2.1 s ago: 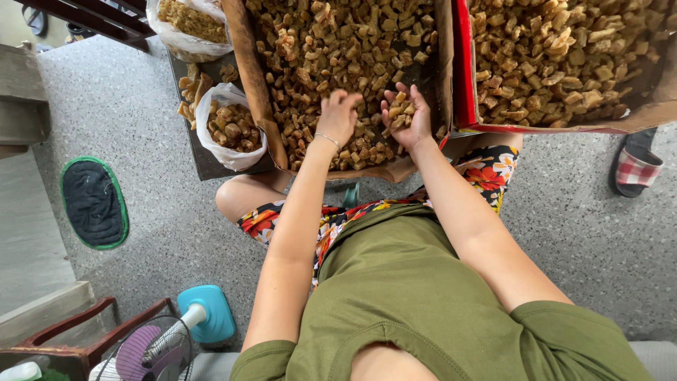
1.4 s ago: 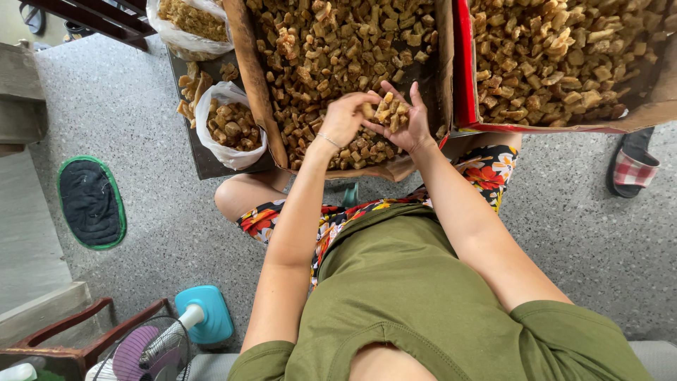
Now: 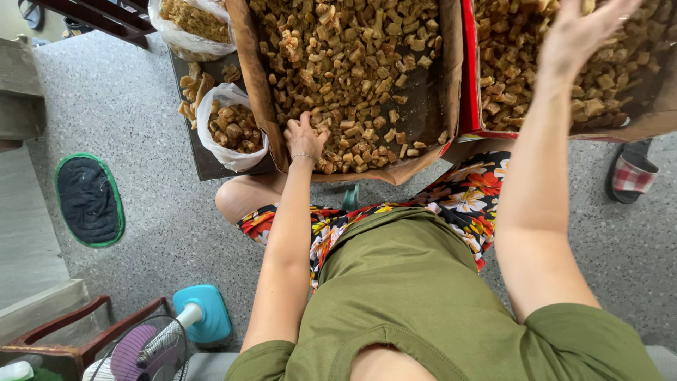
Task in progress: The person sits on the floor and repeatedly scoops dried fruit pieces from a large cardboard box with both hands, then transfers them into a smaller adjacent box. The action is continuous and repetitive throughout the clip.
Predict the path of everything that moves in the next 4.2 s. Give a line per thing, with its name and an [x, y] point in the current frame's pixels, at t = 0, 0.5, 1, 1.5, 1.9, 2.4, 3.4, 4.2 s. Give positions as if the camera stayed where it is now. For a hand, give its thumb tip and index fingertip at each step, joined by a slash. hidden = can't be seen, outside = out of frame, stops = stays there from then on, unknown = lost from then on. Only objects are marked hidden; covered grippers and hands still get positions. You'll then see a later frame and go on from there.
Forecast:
handful of dried fruit pieces: hidden [355, 145] [361, 127] [381, 111] [396, 116] stops
left hand: [327, 134]/[308, 112] [308, 169]/[301, 129] [353, 147]/[343, 113] [360, 119]/[367, 90] [353, 106]/[371, 88] [369, 75]/[380, 53] [295, 114]/[291, 102] [286, 102]/[287, 91]
right hand: outside [397, 166]/[390, 125] [376, 133]/[368, 108] [421, 87]/[385, 90] [415, 91]/[392, 92] [423, 95]/[404, 96] [421, 93]/[408, 93] [417, 97]/[404, 89]

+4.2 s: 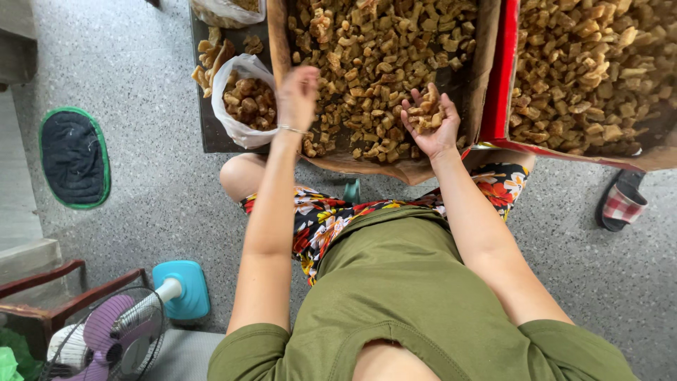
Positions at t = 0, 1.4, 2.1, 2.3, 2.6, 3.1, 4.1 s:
handful of dried fruit pieces: hidden hidden hidden hidden [396, 103] [396, 101] [418, 103]
left hand: [311, 82]/[315, 71] [362, 107]/[363, 97] [359, 131]/[360, 116] [367, 121]/[363, 101] [384, 114]/[390, 68] [384, 118]/[391, 89] [393, 90]/[391, 78]

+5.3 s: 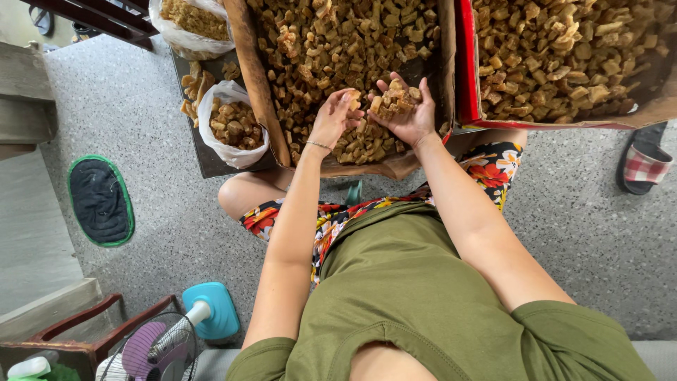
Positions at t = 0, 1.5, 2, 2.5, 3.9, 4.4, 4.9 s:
handful of dried fruit pieces: hidden hidden hidden [353, 127] [418, 98] [391, 108] [395, 112]
left hand: [349, 97]/[355, 91] [334, 142]/[334, 128] [370, 141]/[365, 117] [339, 128]/[337, 116] [388, 146]/[401, 131] [377, 91]/[382, 86] [386, 90]/[392, 75]

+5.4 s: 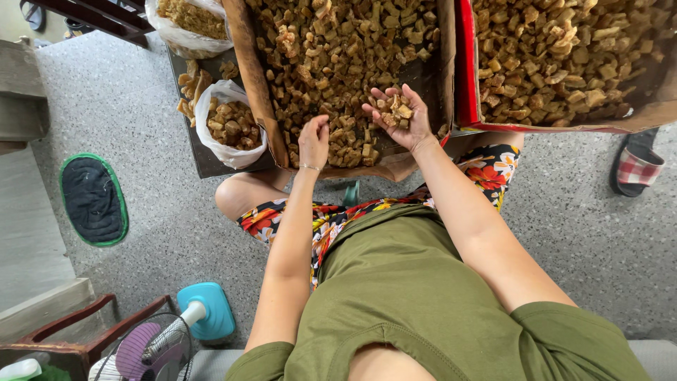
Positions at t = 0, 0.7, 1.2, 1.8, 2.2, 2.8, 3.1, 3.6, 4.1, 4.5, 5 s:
handful of dried fruit pieces: [395, 111] [420, 100] hidden hidden hidden hidden hidden hidden hidden hidden hidden
handful of dried fruit pieces: hidden hidden hidden hidden [387, 107] [394, 117] [402, 111] [403, 104] [402, 106] [396, 109] [390, 110]
left hand: [326, 126]/[325, 117] [332, 137]/[330, 125] [344, 135]/[338, 113] [355, 130]/[357, 105] [346, 119]/[348, 107] [386, 109]/[395, 95] [336, 107]/[340, 94] [360, 128]/[357, 105] [356, 127]/[352, 108] [341, 112]/[341, 95] [367, 107]/[368, 101]
right hand: [407, 84]/[391, 93] [433, 68]/[419, 77] unknown

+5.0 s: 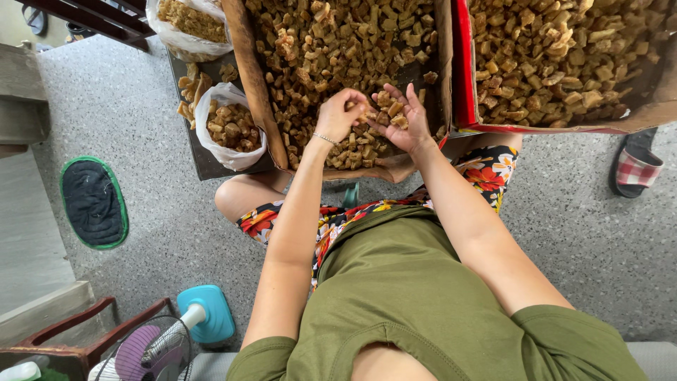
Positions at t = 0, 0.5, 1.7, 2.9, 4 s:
left hand: [366, 107]/[366, 101] [344, 111]/[349, 95] [327, 135]/[326, 125] [352, 122]/[346, 104] [365, 120]/[359, 75]
right hand: [413, 85]/[387, 86] [405, 86]/[384, 90] outside [394, 125]/[396, 83] [402, 87]/[371, 89]

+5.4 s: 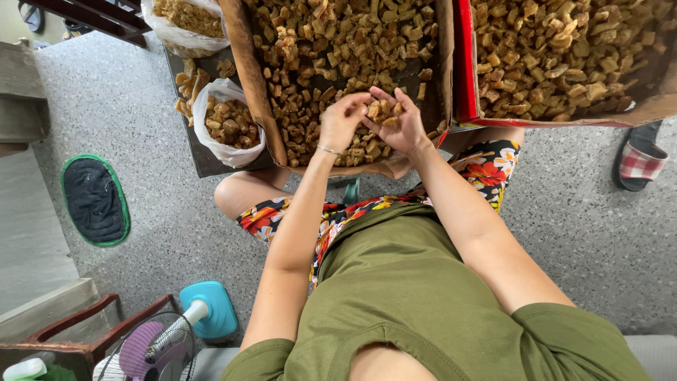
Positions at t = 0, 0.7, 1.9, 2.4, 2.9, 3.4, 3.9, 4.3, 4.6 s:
left hand: [362, 110]/[365, 96] [354, 127]/[363, 120] [347, 127]/[347, 110] [362, 123]/[368, 97] [356, 108]/[362, 88] [358, 104]/[363, 83] [373, 125]/[371, 110] [360, 103]/[365, 102] [365, 99]/[368, 94]
right hand: [397, 90]/[373, 88] [399, 87]/[387, 81] [386, 102]/[384, 96] [396, 89]/[371, 90] [398, 90]/[370, 93] [398, 89]/[370, 94] [399, 89]/[374, 84] stops

